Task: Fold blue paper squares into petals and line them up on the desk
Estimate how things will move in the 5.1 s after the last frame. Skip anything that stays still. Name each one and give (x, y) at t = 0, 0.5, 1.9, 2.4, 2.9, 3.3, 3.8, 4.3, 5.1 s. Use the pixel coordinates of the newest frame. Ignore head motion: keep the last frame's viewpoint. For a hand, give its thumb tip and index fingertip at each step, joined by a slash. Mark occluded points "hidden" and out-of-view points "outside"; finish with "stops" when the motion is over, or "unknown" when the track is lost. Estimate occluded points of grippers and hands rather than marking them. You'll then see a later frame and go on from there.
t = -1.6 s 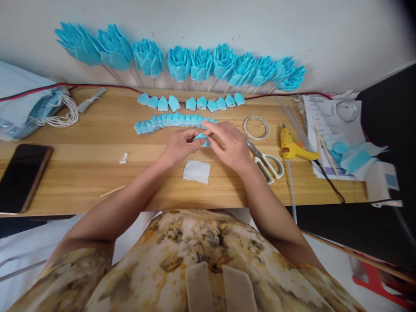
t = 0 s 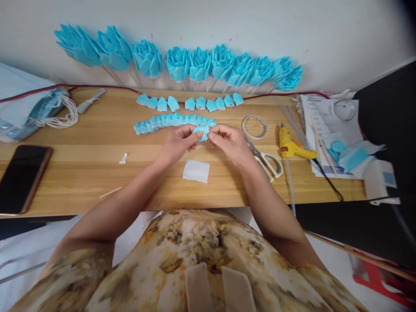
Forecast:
blue paper square folded into a petal: (202, 133) (203, 136) (204, 136) (205, 134) (206, 139) (208, 143) (211, 150) stops
left hand: (205, 134)/(198, 140) (206, 136)/(198, 141) (204, 137)/(196, 143) (204, 137)/(198, 142) (206, 141)/(199, 146) (209, 144)/(202, 149) (211, 150)/(206, 154) stops
right hand: (208, 135)/(209, 140) (209, 131)/(212, 142) (276, 116)/(271, 112) (259, 139)/(254, 137) (252, 141)/(248, 142) (256, 138)/(253, 139) (225, 150)/(217, 150) (220, 150)/(211, 151) (218, 148)/(211, 134)

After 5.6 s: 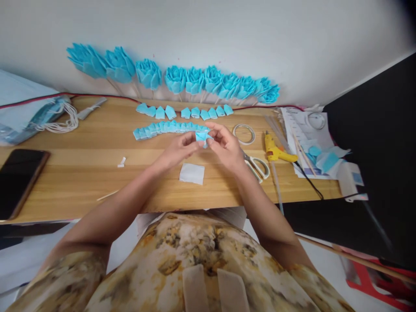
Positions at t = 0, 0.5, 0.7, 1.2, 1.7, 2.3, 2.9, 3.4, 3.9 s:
blue paper square folded into a petal: (203, 135) (204, 141) (204, 140) (204, 148) (203, 145) stops
left hand: (205, 143)/(199, 143) (202, 144)/(197, 148) (206, 145)/(203, 143) (206, 151)/(199, 153) (206, 149)/(197, 153) (205, 149)/(195, 153) (205, 148)/(194, 153) (207, 149)/(196, 156) (206, 148)/(196, 157)
right hand: (206, 140)/(204, 126) (208, 143)/(206, 128) (209, 143)/(206, 129) (207, 143)/(205, 131) (224, 133)/(222, 124) (241, 146)/(237, 147) (240, 147)/(238, 148) (242, 145)/(240, 147) (241, 141)/(238, 143)

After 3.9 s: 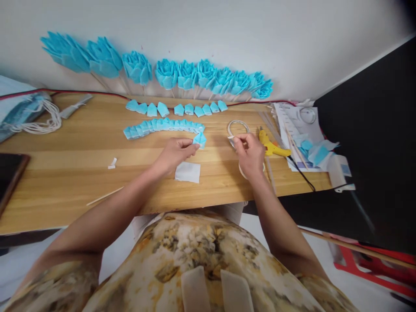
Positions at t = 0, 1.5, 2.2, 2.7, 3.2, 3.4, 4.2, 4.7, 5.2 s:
blue paper square folded into a petal: (200, 140) (198, 140) (195, 139) (199, 140) (202, 141) (203, 143) (209, 145) (206, 145) (203, 136)
left hand: (200, 145)/(191, 155) (202, 145)/(190, 154) (197, 143)/(187, 154) (200, 146)/(190, 155) (200, 146)/(196, 148) (201, 147)/(196, 149) (201, 146)/(200, 145) (201, 147)/(197, 149) (199, 141)/(194, 144)
right hand: (236, 137)/(232, 139) (208, 143)/(201, 142) (209, 143)/(196, 141) (204, 143)/(202, 130) (204, 143)/(202, 129) (209, 138)/(203, 128) (206, 141)/(204, 128) (214, 135)/(206, 126) (209, 136)/(207, 143)

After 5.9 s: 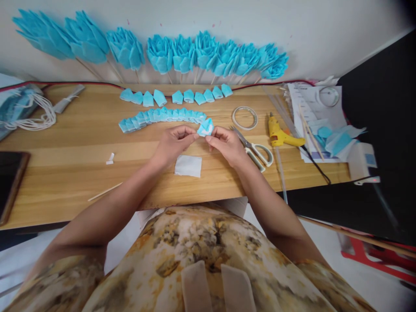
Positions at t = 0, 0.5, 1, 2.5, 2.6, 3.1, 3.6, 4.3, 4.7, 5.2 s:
blue paper square folded into a petal: (205, 128) (204, 129) (203, 129) (202, 136) (202, 135) (202, 135) (201, 136) (201, 136) (198, 135) (197, 141)
left hand: (200, 135)/(196, 138) (203, 137)/(195, 140) (201, 136)/(194, 140) (196, 140)/(199, 145) (198, 140)/(200, 146) (196, 140)/(198, 145) (194, 140)/(196, 146) (194, 137)/(196, 142) (196, 126)/(195, 135) (202, 134)/(196, 138)
right hand: (204, 137)/(215, 144) (203, 138)/(214, 145) (205, 134)/(208, 138) (202, 142)/(204, 146) stops

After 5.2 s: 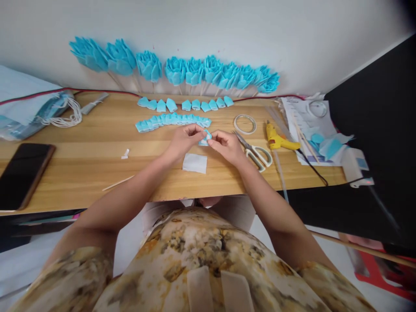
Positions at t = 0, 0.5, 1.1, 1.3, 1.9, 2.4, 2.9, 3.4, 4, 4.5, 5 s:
blue paper square folded into a petal: (205, 139) (210, 132) (209, 131) (209, 130) (209, 130) (207, 131) (205, 130) (201, 123) (199, 132) (198, 128) (202, 127)
left hand: (209, 132)/(204, 136) (203, 125)/(203, 134) (207, 124)/(201, 138) (206, 124)/(202, 136) (208, 126)/(202, 137) (209, 136)/(201, 140) (205, 134)/(198, 139) (206, 128)/(194, 135) (202, 124)/(197, 129) (197, 121)/(195, 127) (203, 126)/(201, 130)
right hand: (208, 140)/(210, 143) (213, 135)/(217, 140) (214, 134)/(214, 139) (214, 133)/(214, 138) (213, 134)/(213, 140) (218, 129)/(211, 133) (207, 123)/(200, 116) (205, 127)/(203, 125) (202, 134)/(204, 135) (206, 129)/(206, 135) (204, 130)/(207, 137)

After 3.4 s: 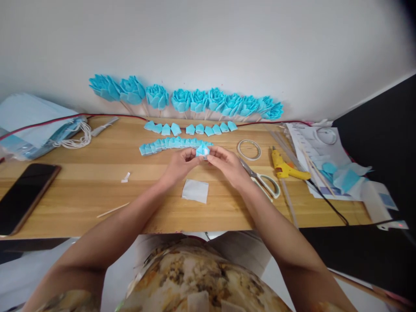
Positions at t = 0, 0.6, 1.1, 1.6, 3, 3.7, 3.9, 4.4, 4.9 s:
blue paper square folded into a petal: (203, 151) (200, 159) (199, 155) (204, 155) (201, 161) (201, 158) (201, 157) stops
left hand: (207, 157)/(196, 162) (203, 153)/(199, 156) (198, 149)/(197, 154) (205, 155)/(202, 158) (204, 154)/(200, 157) (199, 147)/(198, 154) (200, 149)/(195, 155) (201, 155)/(201, 159) (199, 157)/(201, 160)
right hand: (206, 156)/(204, 152) (204, 161)/(205, 162) (207, 157)/(207, 163) (205, 158)/(208, 164) (203, 160)/(207, 163) (205, 158)/(206, 161) (206, 156)/(206, 160) (206, 157)/(204, 160) (206, 158)/(204, 162)

